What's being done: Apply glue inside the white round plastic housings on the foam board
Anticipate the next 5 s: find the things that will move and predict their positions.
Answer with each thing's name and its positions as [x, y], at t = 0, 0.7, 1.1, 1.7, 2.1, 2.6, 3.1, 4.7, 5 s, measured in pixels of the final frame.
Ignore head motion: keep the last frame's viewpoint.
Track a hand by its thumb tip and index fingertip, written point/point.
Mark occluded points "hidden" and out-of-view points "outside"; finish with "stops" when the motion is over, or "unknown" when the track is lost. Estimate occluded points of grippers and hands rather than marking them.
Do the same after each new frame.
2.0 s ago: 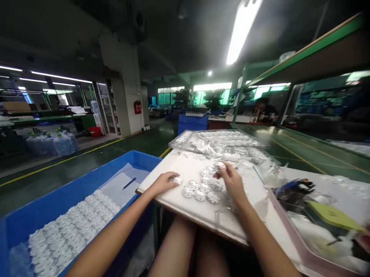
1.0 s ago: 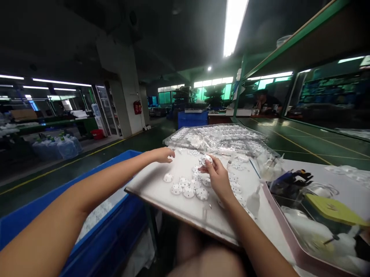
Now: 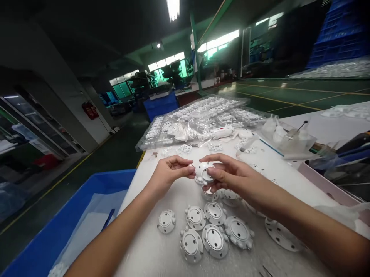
white round plastic housing: [205, 172] [208, 176] [208, 176] [208, 178] [209, 180] [211, 177] [209, 180] [205, 179] [201, 177]
left hand: [194, 167]/[191, 162] [198, 174]/[196, 169] [197, 173]/[196, 167] [203, 183]/[204, 178] [202, 185]/[209, 180] [203, 186]/[211, 180] [209, 191]/[215, 174] [203, 188]/[203, 182] [201, 182]/[200, 178]
right hand: [209, 168]/[201, 161] [208, 171]/[201, 165] [210, 175]/[203, 162] [206, 187]/[200, 165] [204, 190]/[201, 168] [207, 190]/[208, 169] [210, 184]/[203, 172] [256, 197]/[251, 174] unknown

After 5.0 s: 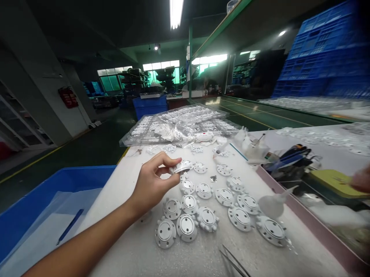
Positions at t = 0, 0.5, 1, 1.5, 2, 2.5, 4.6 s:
white round plastic housing: [182, 167] [185, 176] [180, 171] [182, 172] [183, 173] [183, 173] [190, 187]
translucent glue squeeze bottle: [273, 205] [272, 203] [217, 140] [216, 163] [214, 163] [215, 163] [270, 201]
left hand: [180, 172]/[181, 168] [185, 172]/[181, 169] [181, 169]/[180, 163] [183, 171]/[185, 167] [184, 171]/[185, 166] [184, 171]/[185, 165] [193, 184]/[190, 178]

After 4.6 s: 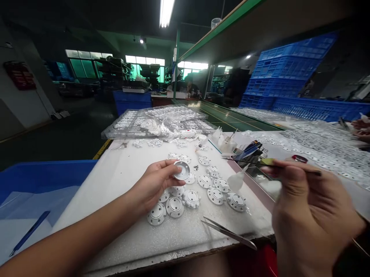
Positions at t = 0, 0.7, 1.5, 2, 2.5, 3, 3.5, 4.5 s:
white round plastic housing: [181, 171] [189, 179] [186, 175] [184, 173] [182, 170] [178, 148] [183, 151] [186, 150]
thin black applicator stick: hidden [222, 167] [330, 194] [326, 191] hidden hidden hidden hidden
left hand: [184, 168]/[181, 164] [191, 176]/[190, 170] [187, 173]/[185, 168] [186, 170]/[183, 166] [183, 165]/[180, 163] [149, 134]/[147, 124] [151, 136]/[150, 136] [184, 146]/[182, 146]

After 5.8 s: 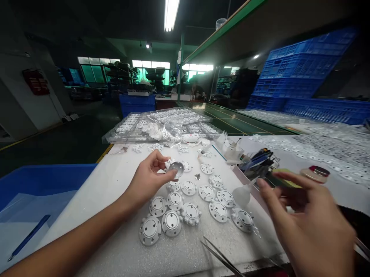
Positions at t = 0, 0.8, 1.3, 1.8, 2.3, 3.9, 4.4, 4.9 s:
white round plastic housing: [176, 169] [179, 180] [182, 183] [182, 184] [182, 183] [182, 188] stops
translucent glue squeeze bottle: [242, 195] [229, 169] [218, 177] [222, 177] [227, 177] [246, 199] stops
thin black applicator stick: hidden [298, 220] [298, 220] [298, 220] [298, 220] hidden hidden [254, 187]
left hand: [177, 170]/[166, 166] [182, 181]/[172, 173] [183, 184]/[174, 176] [183, 184]/[174, 176] [183, 183]/[174, 176] [185, 188]/[176, 180] stops
right hand: [260, 183]/[274, 173] [224, 165]/[232, 159] [216, 175]/[224, 167] unknown

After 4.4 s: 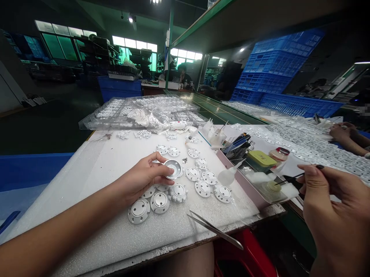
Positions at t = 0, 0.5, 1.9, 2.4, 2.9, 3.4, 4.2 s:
white round plastic housing: [172, 169] [171, 169] [173, 170] [173, 171] [173, 171] [172, 168] [152, 141]
thin black applicator stick: hidden [240, 157] hidden hidden [291, 183] [289, 181] [285, 179]
left hand: [175, 169]/[166, 164] [174, 168]/[165, 161] [176, 171]/[166, 164] [176, 172]/[166, 164] [176, 172]/[166, 166] [174, 168]/[164, 160] [155, 142]/[143, 139]

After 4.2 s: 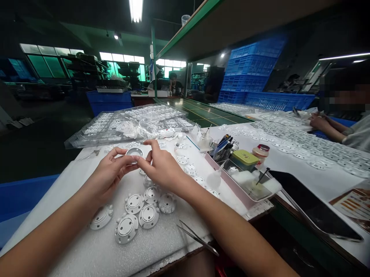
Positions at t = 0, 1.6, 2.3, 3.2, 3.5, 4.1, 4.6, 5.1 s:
white round plastic housing: [135, 154] [137, 153] [139, 152] [136, 155] [135, 155] [138, 153] [136, 152] [140, 160]
left hand: [138, 155]/[126, 153] [160, 139]/[160, 137] unknown
right hand: [136, 157]/[143, 144] [145, 154]/[139, 151] [149, 153]/[142, 146] [142, 157]/[137, 153] [143, 158]/[138, 152] [145, 154]/[139, 149] [144, 155]/[139, 150] unknown

